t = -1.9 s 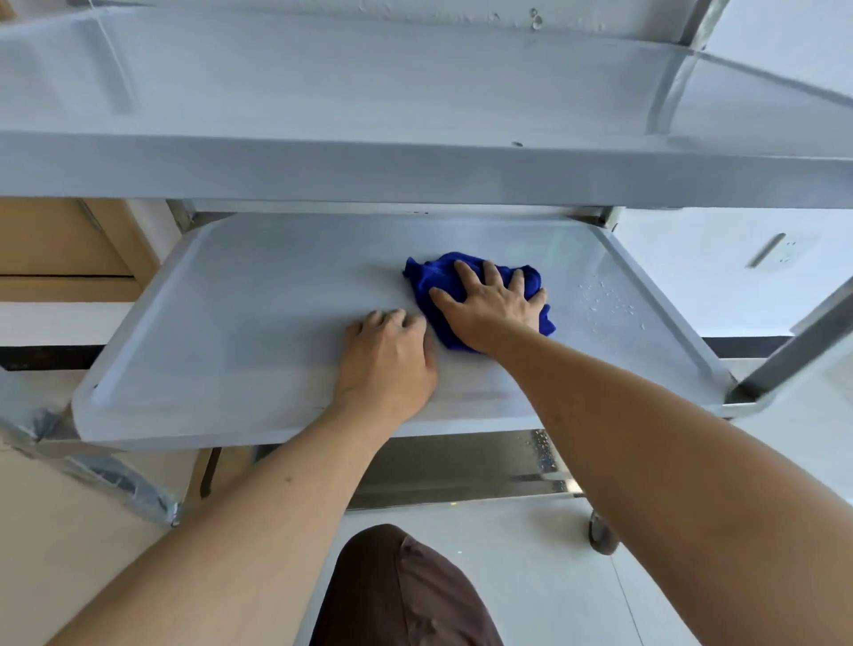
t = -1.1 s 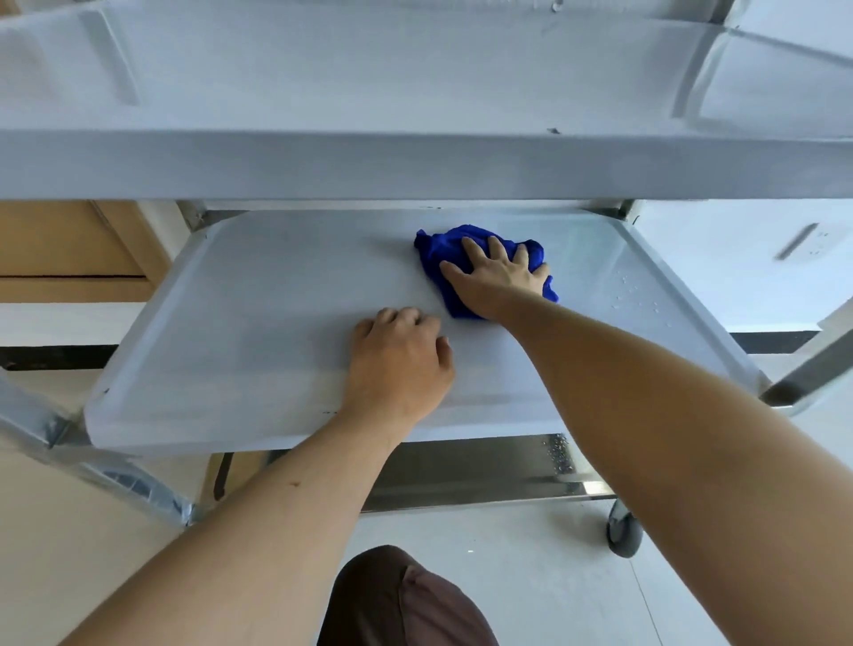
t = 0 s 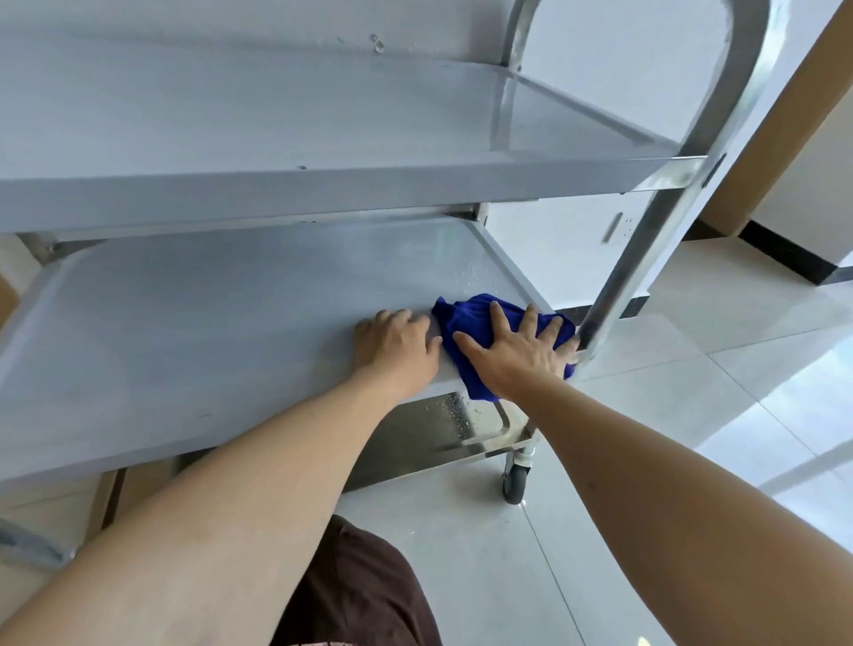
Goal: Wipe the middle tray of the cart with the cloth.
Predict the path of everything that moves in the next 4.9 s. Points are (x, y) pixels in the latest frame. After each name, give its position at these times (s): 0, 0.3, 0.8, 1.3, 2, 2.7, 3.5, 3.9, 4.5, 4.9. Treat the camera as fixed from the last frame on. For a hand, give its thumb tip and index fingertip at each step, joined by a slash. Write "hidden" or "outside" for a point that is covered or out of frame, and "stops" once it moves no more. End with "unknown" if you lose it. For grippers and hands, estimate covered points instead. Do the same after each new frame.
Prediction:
blue cloth: (503, 344) (480, 292) (456, 239) (425, 246) (253, 265) (81, 303) (343, 293) (476, 300) (463, 352) (318, 381)
left hand: (436, 335)/(420, 333) (435, 338)/(422, 334) (436, 336)/(425, 328) (434, 337)/(419, 329) (100, 394)/(100, 405) (56, 417)/(56, 403) (336, 391)/(321, 354) (358, 399)/(344, 389) (352, 403)/(340, 394) (226, 430)/(232, 380)
right hand: (459, 331)/(497, 303) (438, 283)/(470, 262) (423, 234)/(448, 228) (387, 240)/(412, 230) (200, 268)/(234, 245) (2, 311)/(55, 276) (300, 289)/(326, 264) (439, 290)/(465, 274) (430, 344)/(462, 321) (265, 381)/(314, 351)

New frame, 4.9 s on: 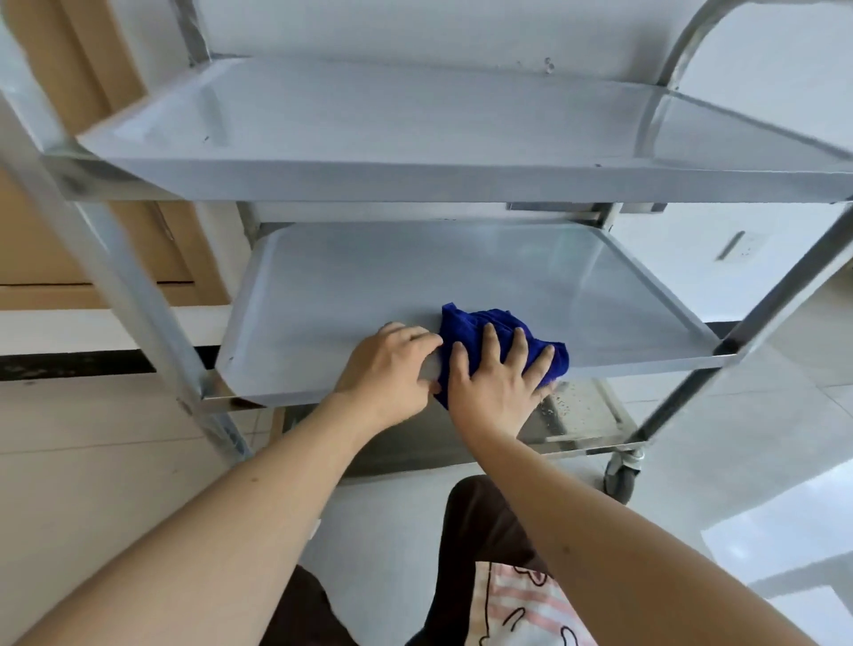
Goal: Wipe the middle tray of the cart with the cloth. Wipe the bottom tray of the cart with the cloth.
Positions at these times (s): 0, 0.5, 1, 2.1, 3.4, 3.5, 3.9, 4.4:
blue cloth: (497, 350) (367, 375) (289, 402) (329, 426) (318, 349) (318, 353) (325, 394) (380, 449)
left hand: (436, 378)/(438, 339) (247, 412)/(257, 392) (202, 477)/(206, 452) (297, 450)/(289, 425) (303, 454)/(304, 446) (304, 455)/(303, 445) (307, 450)/(302, 440) (321, 436)/(307, 430)
right hand: (458, 344)/(489, 325) (308, 374)/(342, 342) (274, 422)/(250, 381) (303, 441)/(304, 408) (298, 344)/(307, 329) (302, 352)/(309, 339) (319, 401)/(314, 376) (359, 465)/(365, 427)

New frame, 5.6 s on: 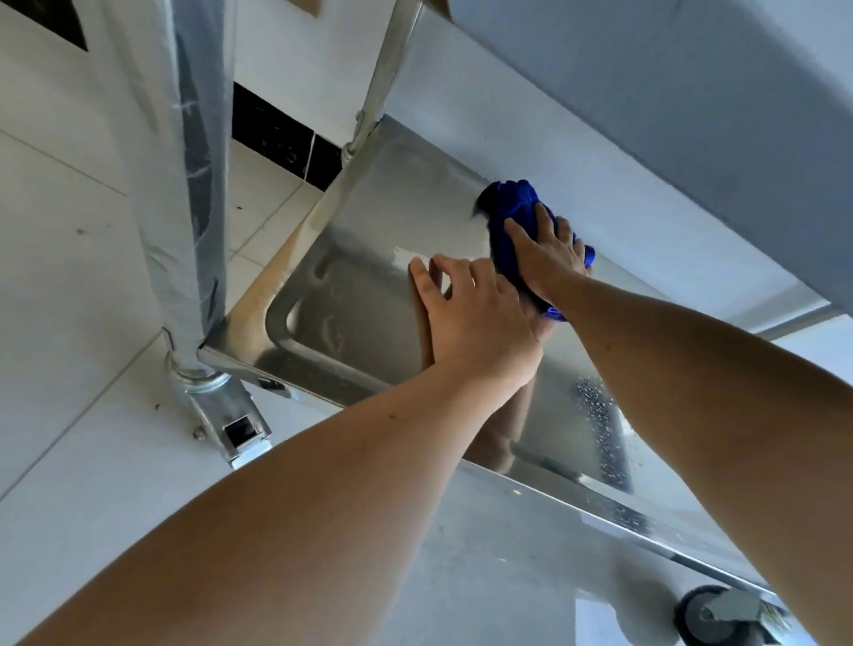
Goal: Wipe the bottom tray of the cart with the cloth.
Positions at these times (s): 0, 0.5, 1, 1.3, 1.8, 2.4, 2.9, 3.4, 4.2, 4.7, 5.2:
blue cloth: (530, 245) (550, 318) (624, 470) (646, 432) (632, 320) (662, 384) (732, 520) (745, 485) (688, 348) (561, 282) (423, 255)
left hand: (544, 301)/(489, 273) (512, 323)/(500, 296) (524, 330)/(511, 313) (604, 346)/(596, 339) (613, 376)/(599, 365) (617, 379)/(599, 378) (674, 403)/(645, 393) (680, 419)/(645, 416) (678, 422)/(649, 411) (489, 323)/(477, 310) (390, 366)/(359, 336)
right hand: (512, 219)/(538, 218) (529, 301)/(548, 276) (585, 462)/(604, 406) (606, 410)/(624, 366) (617, 304)/(629, 295) (646, 367)/(656, 339) (706, 498)/(721, 457) (724, 455)/(745, 433) (679, 324)/(690, 322) (539, 254)/(556, 242) (376, 213)/(408, 190)

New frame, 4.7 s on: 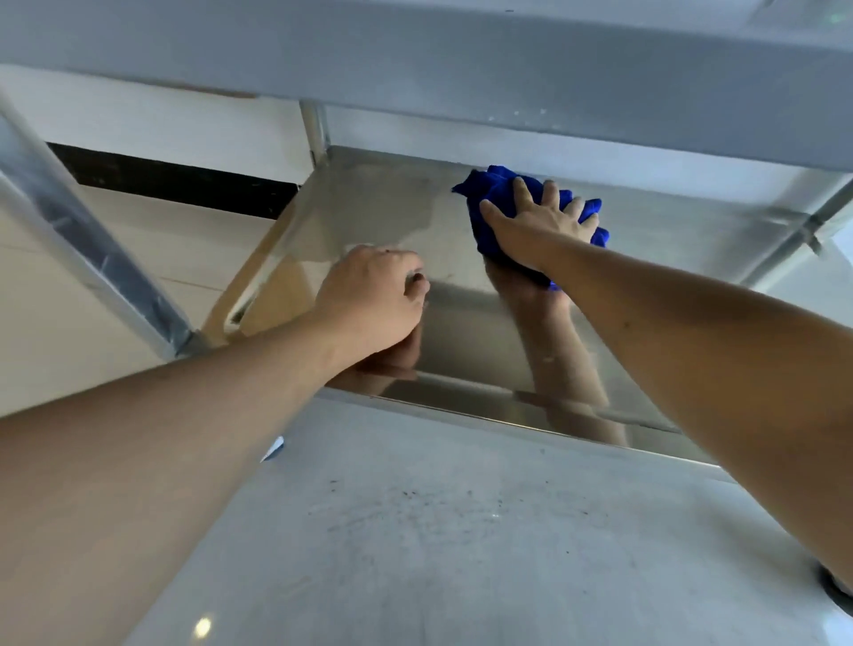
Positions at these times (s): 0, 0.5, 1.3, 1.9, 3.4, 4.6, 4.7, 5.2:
blue cloth: (529, 222) (366, 244) (381, 277) (722, 313) (326, 383) (246, 440) (251, 437) (260, 447)
left hand: (424, 279)/(419, 273) (310, 334)/(299, 320) (298, 349)/(320, 327) (615, 411)/(589, 352) (302, 257)/(316, 251) (281, 289)/(283, 300) (259, 294)/(263, 309) outside
right hand: (485, 204)/(516, 187) (303, 221)/(340, 195) (337, 278)/(359, 233) (686, 297)/(711, 267) (264, 404)/(275, 327) (284, 459)/(253, 416) (292, 469)/(252, 419) outside/(233, 448)

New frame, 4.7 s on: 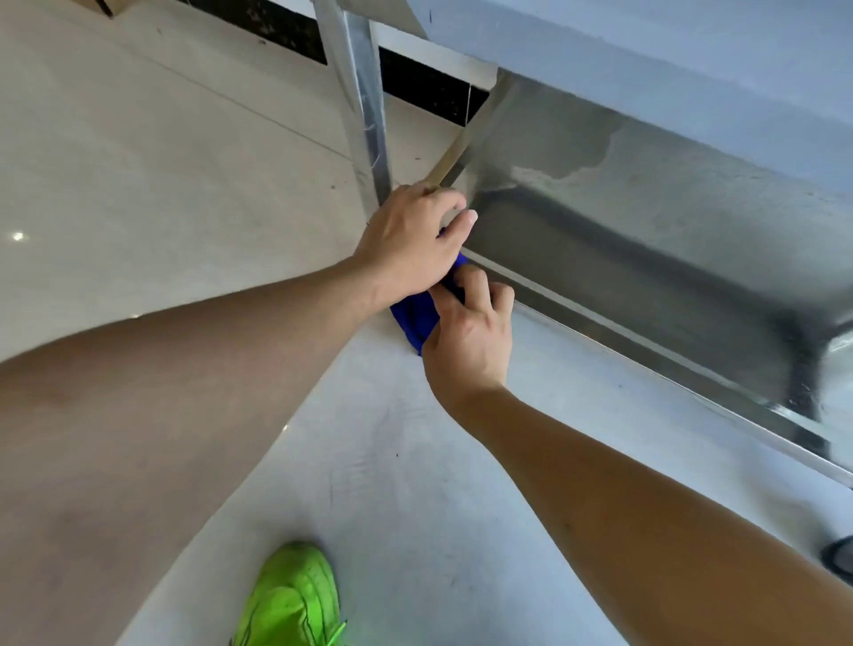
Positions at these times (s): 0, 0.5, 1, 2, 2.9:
blue cloth: (431, 306) (547, 318) hidden hidden hidden
left hand: (471, 207)/(461, 216) (422, 177)/(401, 177) unknown
right hand: (453, 336)/(433, 294) (589, 418)/(535, 315) unknown

